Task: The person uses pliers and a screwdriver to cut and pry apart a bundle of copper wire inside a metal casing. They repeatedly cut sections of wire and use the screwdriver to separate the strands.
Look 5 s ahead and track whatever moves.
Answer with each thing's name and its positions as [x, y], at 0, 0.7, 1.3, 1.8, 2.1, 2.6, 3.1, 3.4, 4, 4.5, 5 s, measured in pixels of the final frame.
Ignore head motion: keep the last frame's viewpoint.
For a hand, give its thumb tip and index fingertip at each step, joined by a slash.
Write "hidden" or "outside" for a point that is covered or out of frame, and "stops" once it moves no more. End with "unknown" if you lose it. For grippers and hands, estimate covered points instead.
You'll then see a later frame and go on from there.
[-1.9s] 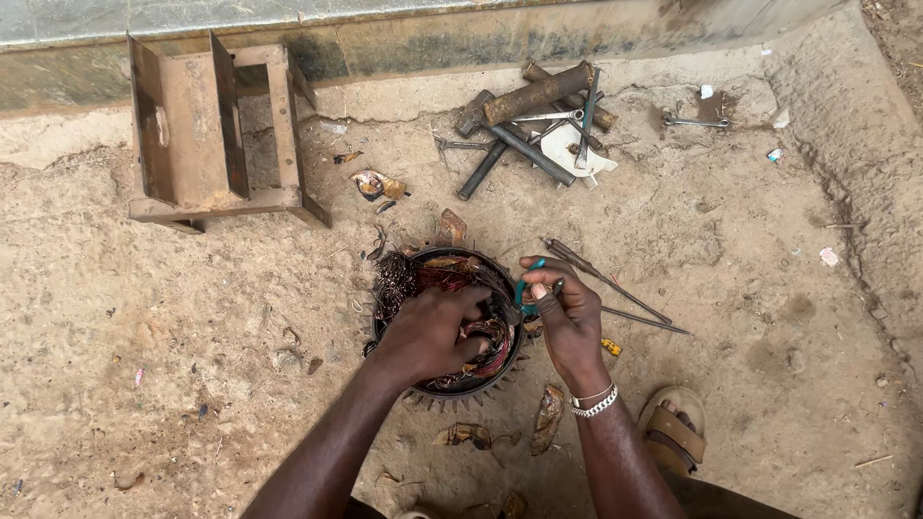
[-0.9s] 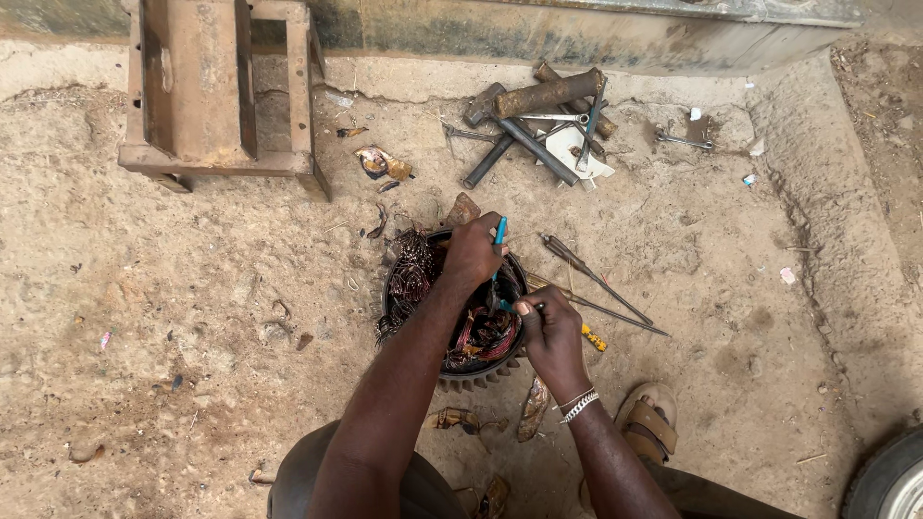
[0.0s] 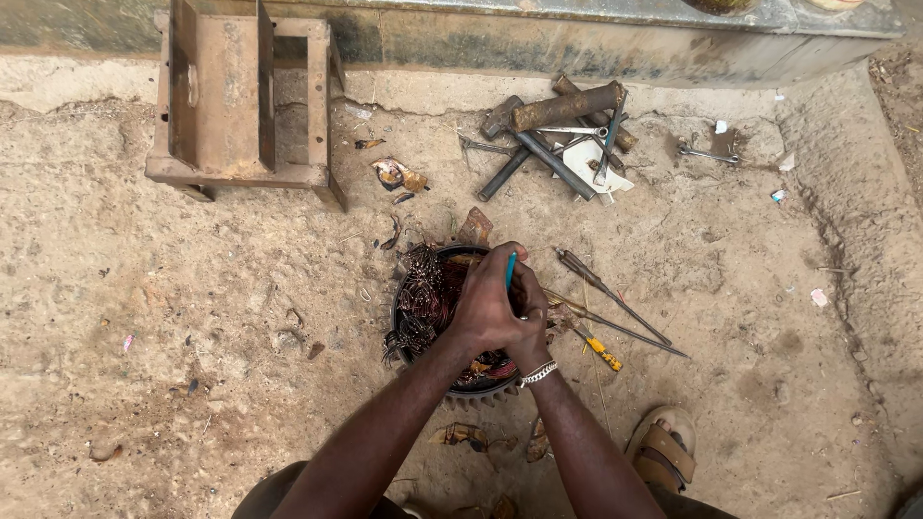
teal-handled pliers: [511, 274] [559, 287] [505, 276] [571, 314] [568, 310] [523, 299] [510, 297] [514, 301] [517, 292] [515, 260] [532, 303]
left hand: [536, 319]/[515, 244] [567, 339]/[561, 283] [520, 275]/[505, 263] [475, 332]/[478, 319] [467, 329]/[478, 318] [497, 301]/[512, 265] [519, 268]/[515, 261] [525, 272]/[517, 264] [525, 274]/[525, 263] [543, 335]/[511, 245] [551, 311]/[546, 285]
right hand: [491, 295]/[506, 265] [482, 313]/[496, 291] [481, 276]/[481, 280] [604, 275]/[607, 292] [585, 288]/[600, 303] [531, 312]/[533, 274] [536, 327]/[538, 308] [536, 323]/[542, 312] [526, 317]/[540, 266] [492, 314]/[518, 263] [542, 295]/[527, 294]

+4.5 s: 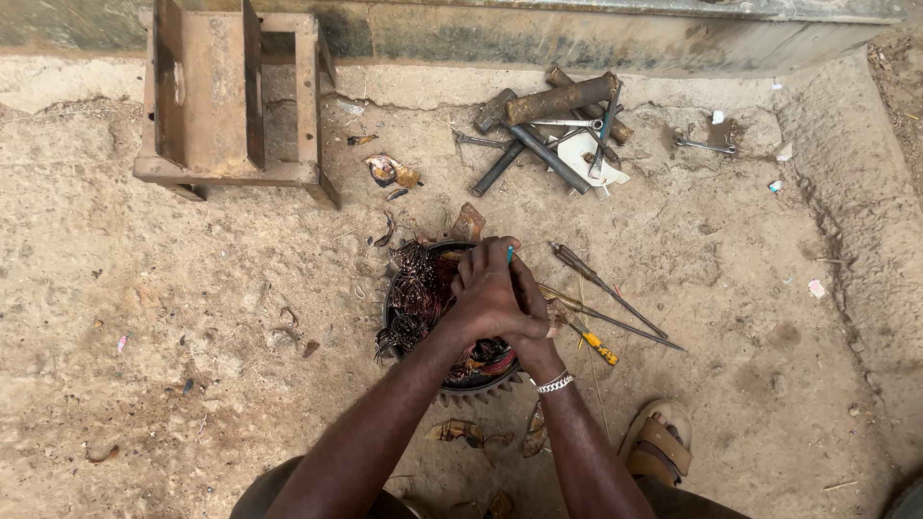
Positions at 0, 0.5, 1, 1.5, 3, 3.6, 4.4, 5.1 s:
teal-handled pliers: [511, 257] [527, 299] [604, 334] [615, 315] [596, 295] stops
long screwdriver with amber handle: [603, 317] [603, 317] [603, 317] [603, 317] [547, 364] [550, 409] [674, 307] [578, 222]
round metal casing with copper windings: [454, 317] [454, 317] [450, 323] [468, 314] [445, 338] [449, 329] [455, 325] [454, 310]
left hand: [538, 332]/[507, 241] [546, 308]/[541, 282] [484, 354]/[473, 336] [474, 391]/[440, 383] [390, 276]/[372, 291] [418, 268]/[379, 260] [395, 266]/[365, 261] [383, 264]/[361, 274]
right hand: [487, 310]/[514, 259] [537, 291]/[523, 290] [650, 304]/[652, 305] [601, 295]/[608, 297] [581, 377]/[579, 379] [540, 386]/[547, 391] [751, 239]/[737, 265] [592, 151]/[592, 170]

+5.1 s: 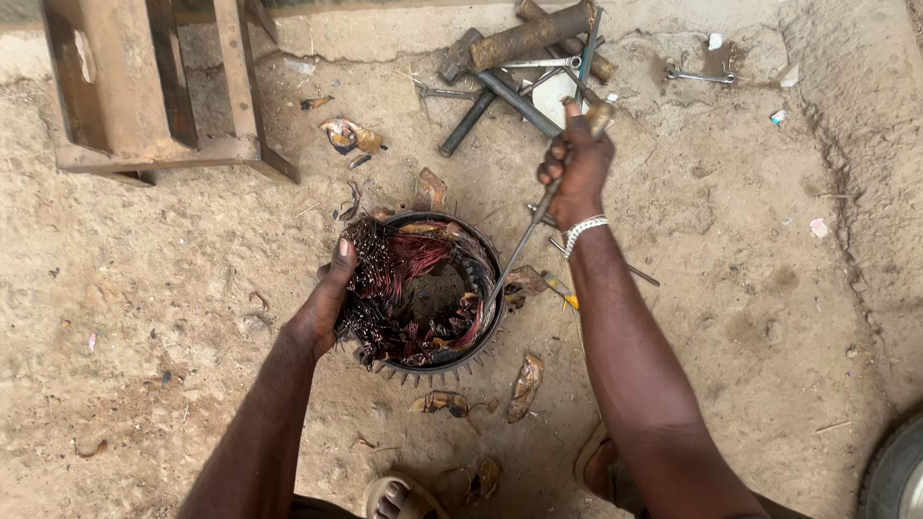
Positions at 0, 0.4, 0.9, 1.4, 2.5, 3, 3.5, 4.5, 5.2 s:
teal-handled pliers: [585, 266] [585, 266] [585, 266] [585, 266] [585, 266] [585, 266] [585, 266] [585, 266] [590, 230]
long screwdriver with amber handle: [548, 199] [449, 216] [643, 277] [586, 285] [578, 436] [492, 425] [429, 217] hidden [599, 323]
round metal casing with copper windings: [428, 294] [423, 299] [419, 297] [423, 299] [422, 298] [421, 304] [427, 313] [426, 304] [424, 304]
left hand: [343, 255]/[333, 259] [340, 253]/[331, 248] [335, 250]/[338, 239] [341, 252]/[339, 237] [342, 249]/[335, 238] [339, 251]/[335, 243] [350, 251]/[339, 246] [342, 251]/[334, 244] [359, 247]/[308, 239]
right hand: [565, 113]/[568, 134] [398, 114]/[416, 134] [759, 196]/[735, 213] [662, 181]/[649, 210] outside/[654, 504] outside/[483, 517] [391, 178]/[415, 187] [527, 262]/[537, 232] [589, 233]/[597, 223]

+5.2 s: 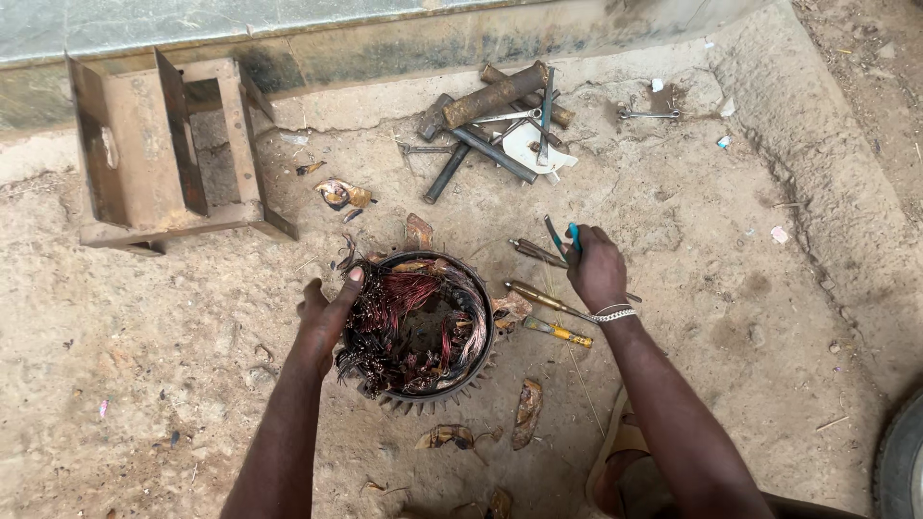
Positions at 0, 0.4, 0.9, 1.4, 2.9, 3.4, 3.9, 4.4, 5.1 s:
teal-handled pliers: [567, 242] [509, 264] [474, 289] [479, 291] [472, 276] [470, 282] [471, 291] [502, 313] [551, 281]
left hand: [356, 276]/[309, 274] [497, 259]/[498, 235] [462, 226]/[461, 212] [506, 251]/[478, 227] [507, 291]/[476, 239] [513, 319]/[455, 213] [499, 309]/[456, 239] [514, 296]/[484, 254] [450, 325]/[438, 308]
right hand: [567, 246]/[573, 235] [509, 256]/[511, 247] [492, 301]/[495, 300] [484, 306]/[486, 305] [434, 301]/[455, 256] [437, 288]/[460, 260] [437, 284]/[458, 272] [434, 286]/[451, 288] [536, 274]/[550, 278]

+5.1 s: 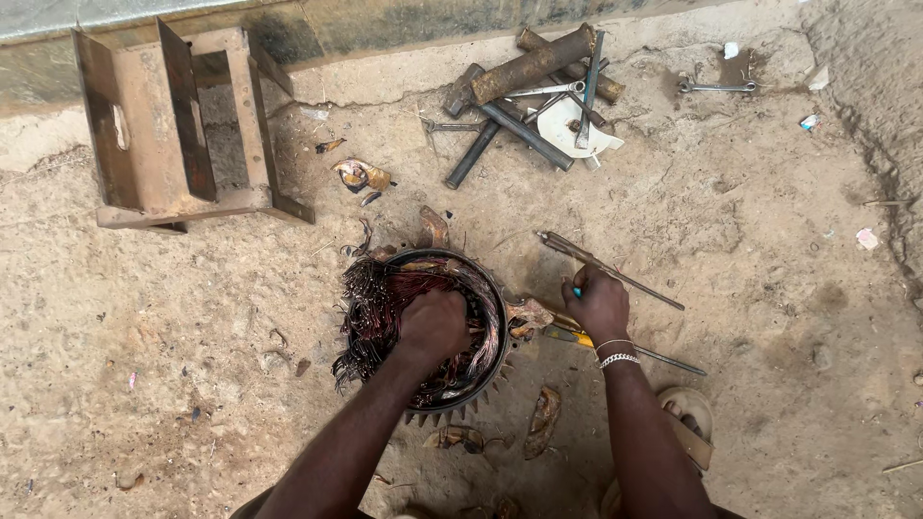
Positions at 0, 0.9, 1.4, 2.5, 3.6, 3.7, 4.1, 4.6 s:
teal-handled pliers: [578, 293] [628, 286] [659, 281] [531, 316] [489, 312] [487, 312] stops
round metal casing with copper windings: [430, 332] [418, 338] [422, 334] [413, 342] [431, 330] stops
left hand: [459, 337]/[447, 315] [453, 333]/[447, 328] [455, 335]/[452, 338] [510, 318]/[519, 306] [467, 343]/[460, 342] [470, 343]/[459, 339] [468, 343]/[454, 345] [457, 337]/[452, 343]
right hand: [562, 283]/[577, 288] [637, 295]/[631, 288] [705, 278]/[721, 265] [542, 308]/[545, 308] [505, 331]/[495, 275] [506, 341]/[486, 291] [484, 357]/[462, 327] [506, 282]/[488, 279]

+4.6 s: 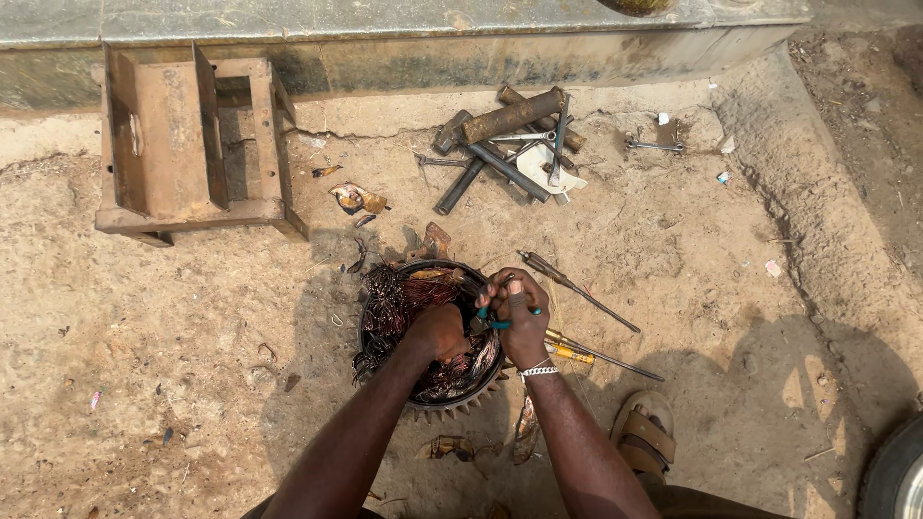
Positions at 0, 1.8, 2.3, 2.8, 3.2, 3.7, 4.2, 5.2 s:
teal-handled pliers: [490, 316] hidden hidden [538, 291] stops
long screwdriver with amber handle: [594, 353] hidden [541, 312] [477, 356] [473, 327] [577, 326] [513, 295] [584, 290]
round metal casing with copper windings: [433, 336] [449, 326] [389, 322] [391, 319] [391, 317] [397, 325] stops
left hand: [453, 348]/[448, 353] [458, 354]/[451, 312] [290, 292]/[287, 299] [306, 278]/[315, 277] [318, 278]/[317, 274] [327, 281]/[324, 279] stops
right hand: [515, 279]/[497, 279] [659, 181]/[638, 184] [671, 315]/[615, 325] [471, 373]/[468, 375] [527, 322]/[512, 332] [721, 272]/[651, 294] [581, 223]/[553, 258] [682, 228]/[636, 260]

